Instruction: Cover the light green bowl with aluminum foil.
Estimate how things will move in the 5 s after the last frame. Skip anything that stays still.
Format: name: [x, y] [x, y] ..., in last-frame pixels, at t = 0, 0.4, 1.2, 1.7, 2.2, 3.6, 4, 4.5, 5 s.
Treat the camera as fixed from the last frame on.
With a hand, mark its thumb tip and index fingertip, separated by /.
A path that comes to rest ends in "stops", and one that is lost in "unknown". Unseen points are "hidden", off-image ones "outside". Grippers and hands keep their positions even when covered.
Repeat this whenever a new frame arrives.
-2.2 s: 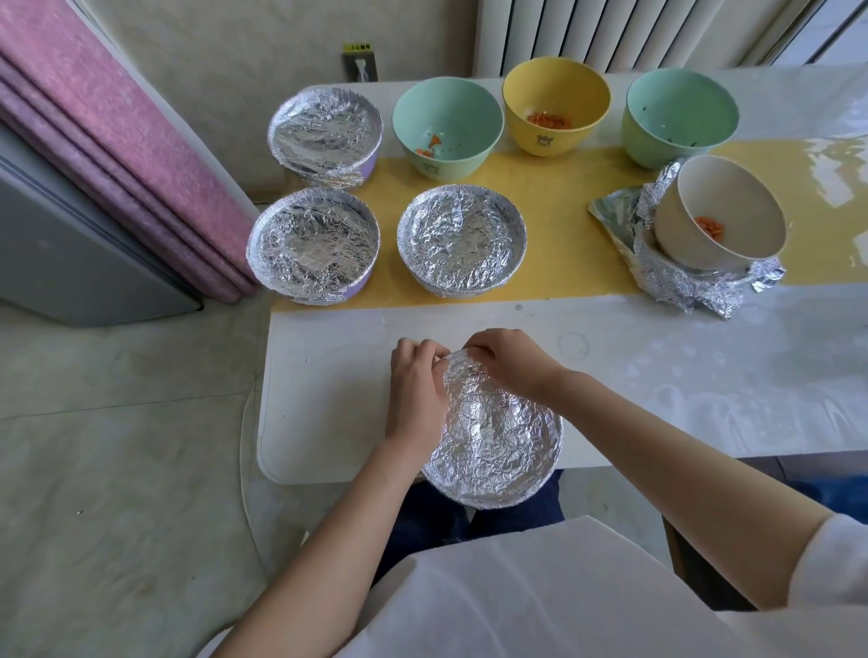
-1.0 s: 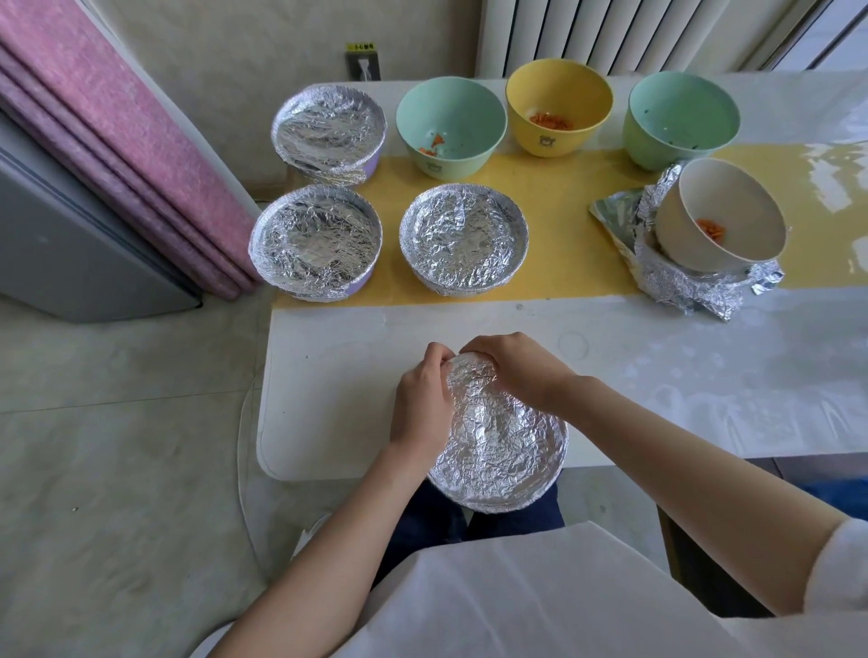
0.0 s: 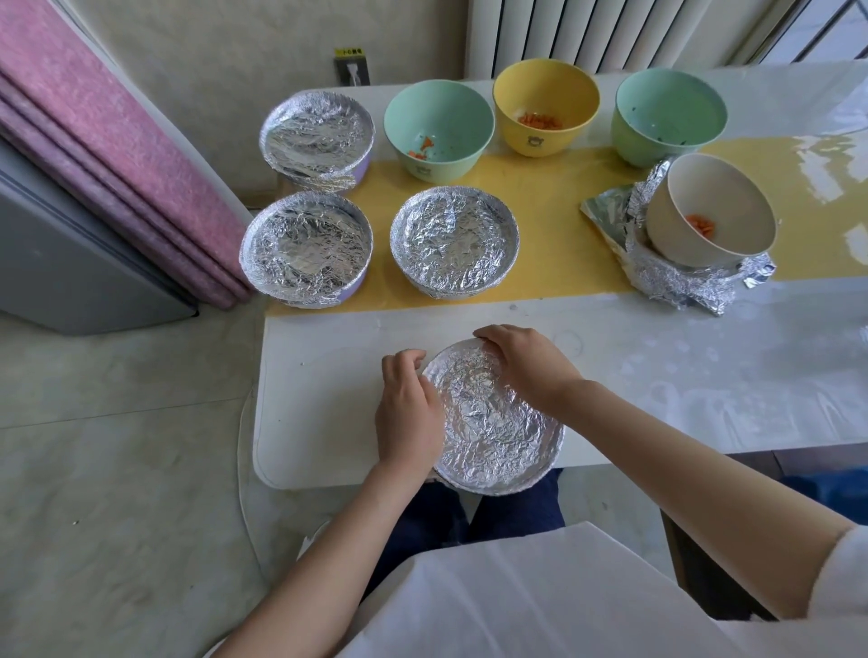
foil-covered bowl: [490, 417] [492, 416] [496, 420] [497, 423] [468, 398] [471, 408] stops
left hand: [419, 372]/[421, 354] [425, 363]/[442, 346] [434, 375]/[450, 349] [441, 387]/[452, 353] [418, 359]/[444, 323] [437, 360]/[460, 340] [445, 356]/[466, 341] [442, 352]/[467, 338] [447, 353]/[458, 343]
right hand: [486, 339]/[473, 329] [496, 340]/[487, 351] [484, 340]/[466, 343] [492, 352]/[459, 346] [486, 333]/[462, 318] [487, 343]/[463, 337] [479, 341]/[462, 331] [474, 343]/[456, 340] [468, 344]/[457, 321]

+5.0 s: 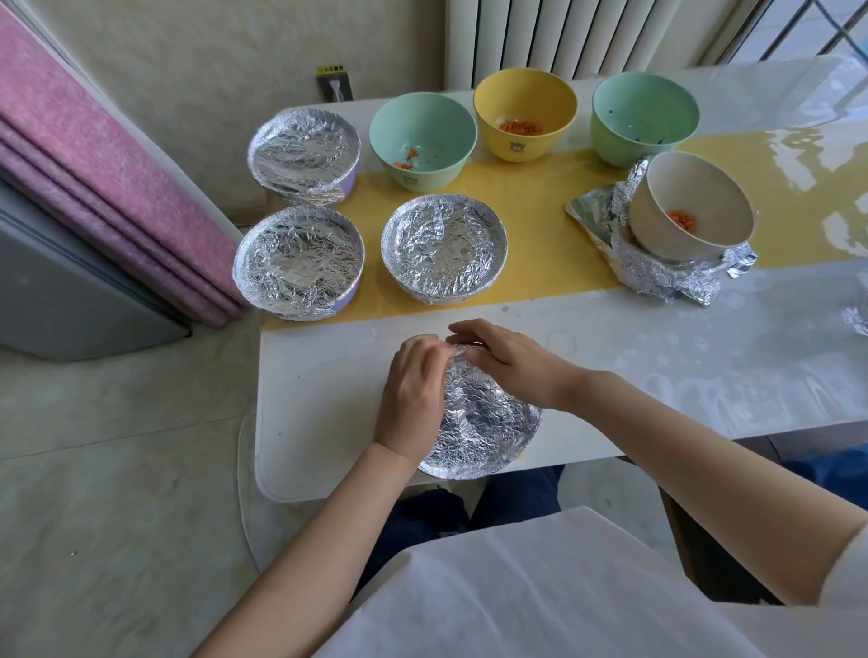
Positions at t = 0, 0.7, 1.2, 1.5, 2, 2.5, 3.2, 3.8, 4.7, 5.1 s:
foil-covered bowl: [472, 411] [472, 412] [475, 424] [472, 416] [475, 422] [476, 422] [481, 420] [488, 421] [486, 414] [490, 414]
left hand: [443, 357]/[453, 347] [441, 358]/[451, 348] [420, 367]/[432, 355] [400, 374]/[405, 346] [424, 361]/[430, 337] [421, 359]/[432, 346] [414, 370]/[427, 341] [418, 370]/[431, 356] [408, 385]/[420, 362] [431, 357]/[438, 346]
right hand: [464, 347]/[451, 326] [470, 351]/[453, 326] [483, 351]/[450, 339] [484, 340]/[470, 331] [471, 345]/[459, 333] [460, 344]/[453, 349] [461, 339]/[448, 329] [462, 341]/[451, 335] [479, 336]/[467, 334] [486, 331]/[472, 340]

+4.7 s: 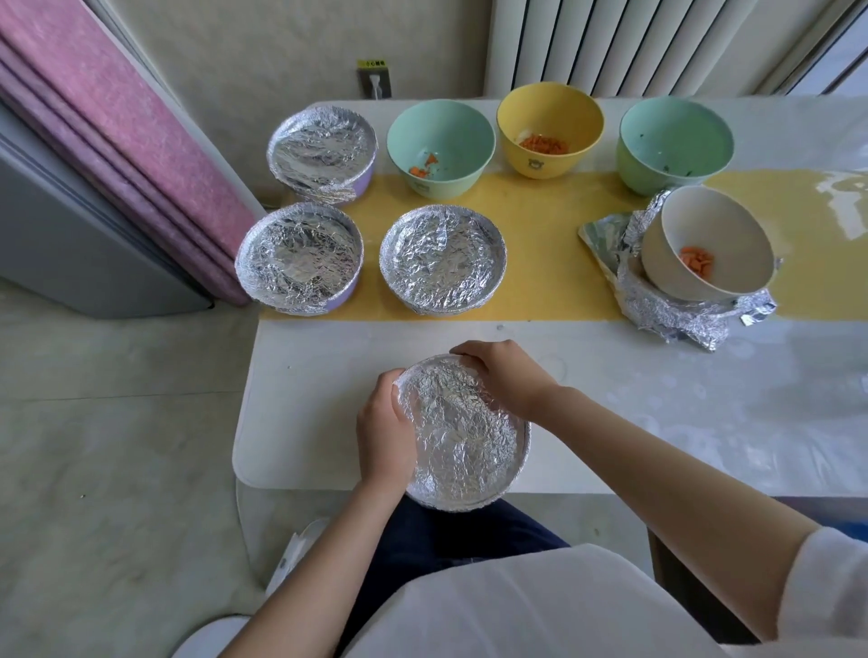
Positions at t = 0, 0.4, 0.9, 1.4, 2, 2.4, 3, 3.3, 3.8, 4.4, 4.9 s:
foil-covered bowl: [458, 431] [463, 433] [468, 429] [484, 418] [498, 418] [507, 432] [492, 396] [485, 392] [502, 404] [502, 413] [510, 411]
left hand: [386, 393]/[402, 371] [411, 369]/[421, 358] [416, 364]/[426, 367] [420, 361]/[437, 348] [450, 350]/[452, 342] [460, 363]/[463, 366] [458, 336]/[461, 337] [450, 337]/[455, 338] [439, 353]/[446, 353] [450, 345]/[457, 344] [447, 359]/[460, 339]
right hand: [463, 353]/[453, 349] [471, 348]/[457, 356] [455, 348]/[441, 345] [482, 337]/[465, 342] [498, 338]/[480, 338] [499, 350]/[483, 347] [504, 336]/[473, 317] [512, 336]/[472, 308] [501, 324]/[484, 313] [501, 343]/[478, 334] [496, 337]/[475, 329]

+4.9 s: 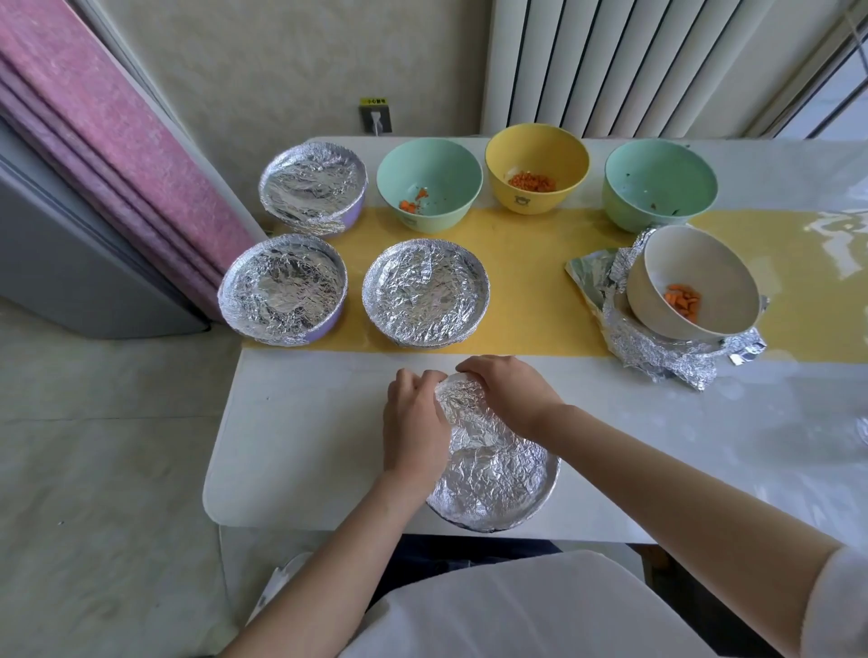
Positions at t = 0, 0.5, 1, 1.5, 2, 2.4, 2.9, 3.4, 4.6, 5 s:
foil-covered bowl: [488, 452] [491, 471] [492, 470] [490, 474] [495, 473] [482, 460] [488, 465] [504, 464] stops
left hand: [425, 395]/[440, 375] [444, 393]/[455, 390] [434, 404]/[445, 393] [445, 396]/[451, 394] [454, 394]/[456, 396] [425, 396]/[446, 376] [448, 388]/[457, 382] [467, 386]/[478, 380] [455, 398]/[470, 388] [459, 392]/[479, 385]
right hand: [477, 373]/[456, 364] [488, 393]/[466, 387] [494, 391]/[479, 381] [484, 390]/[465, 387] [493, 394]/[472, 392] [499, 386]/[500, 399] [492, 388]/[489, 395] [513, 385]/[498, 394] [528, 352]/[496, 382] [508, 375]/[537, 409]

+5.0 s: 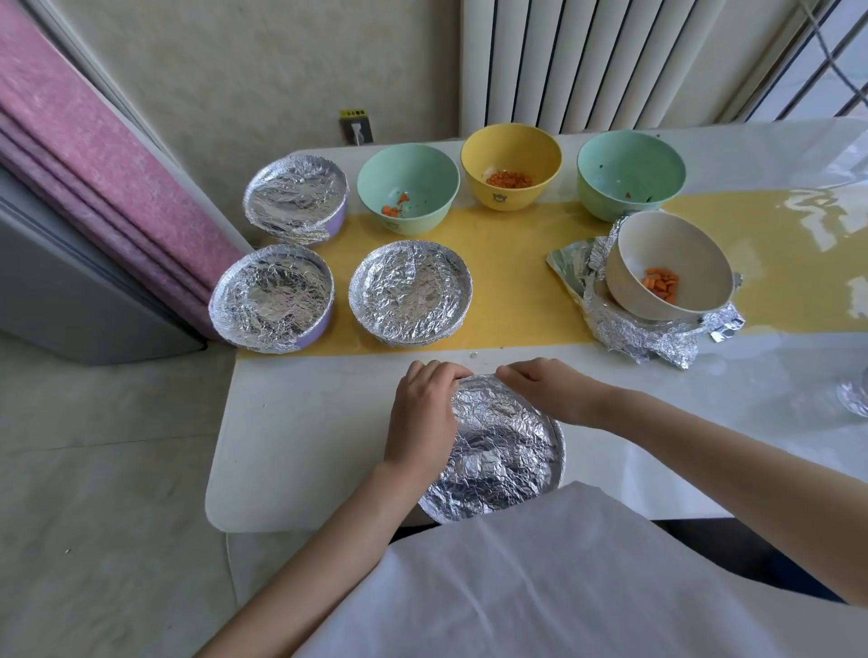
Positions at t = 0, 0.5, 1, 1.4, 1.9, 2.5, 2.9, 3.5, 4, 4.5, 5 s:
left hand: [447, 383]/[466, 375] [455, 383]/[474, 375] [449, 386]/[460, 362] [462, 382]/[461, 383] [458, 378]/[472, 368] [457, 385]/[462, 377] [447, 387]/[457, 390] [447, 388]/[465, 380] [455, 382]/[471, 376] [445, 384]/[457, 378] [444, 369]/[457, 365]
right hand: [493, 364]/[523, 394] [498, 376]/[481, 377] [490, 375]/[480, 382] [505, 378]/[488, 385] [518, 376]/[504, 391] [507, 374]/[491, 383] [495, 376]/[473, 381] [491, 372]/[479, 360] [499, 368]/[495, 382] [493, 369]/[485, 375] [482, 367]/[467, 357]

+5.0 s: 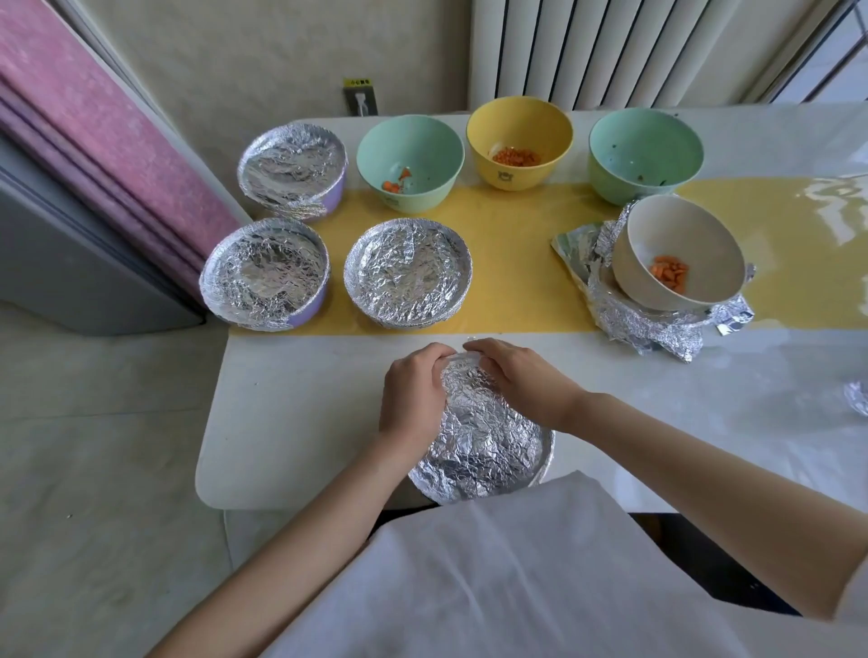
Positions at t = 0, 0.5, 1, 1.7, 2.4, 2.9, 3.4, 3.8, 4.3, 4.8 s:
left hand: [439, 354]/[452, 350] [437, 359]/[450, 358] [461, 361]/[456, 365] [450, 364]/[450, 367] [434, 373]/[446, 367] [418, 360]/[425, 367] [426, 368]/[432, 388] [442, 364]/[443, 367] [431, 371]/[436, 361] [429, 373]/[441, 378]
right hand: [478, 353]/[463, 341] [473, 349]/[465, 348] [467, 352]/[471, 367] [473, 353]/[454, 338] [502, 372]/[460, 357] [480, 345]/[460, 338] [503, 359]/[482, 363] [495, 368]/[462, 356] [476, 353]/[465, 354] [504, 379]/[477, 366]

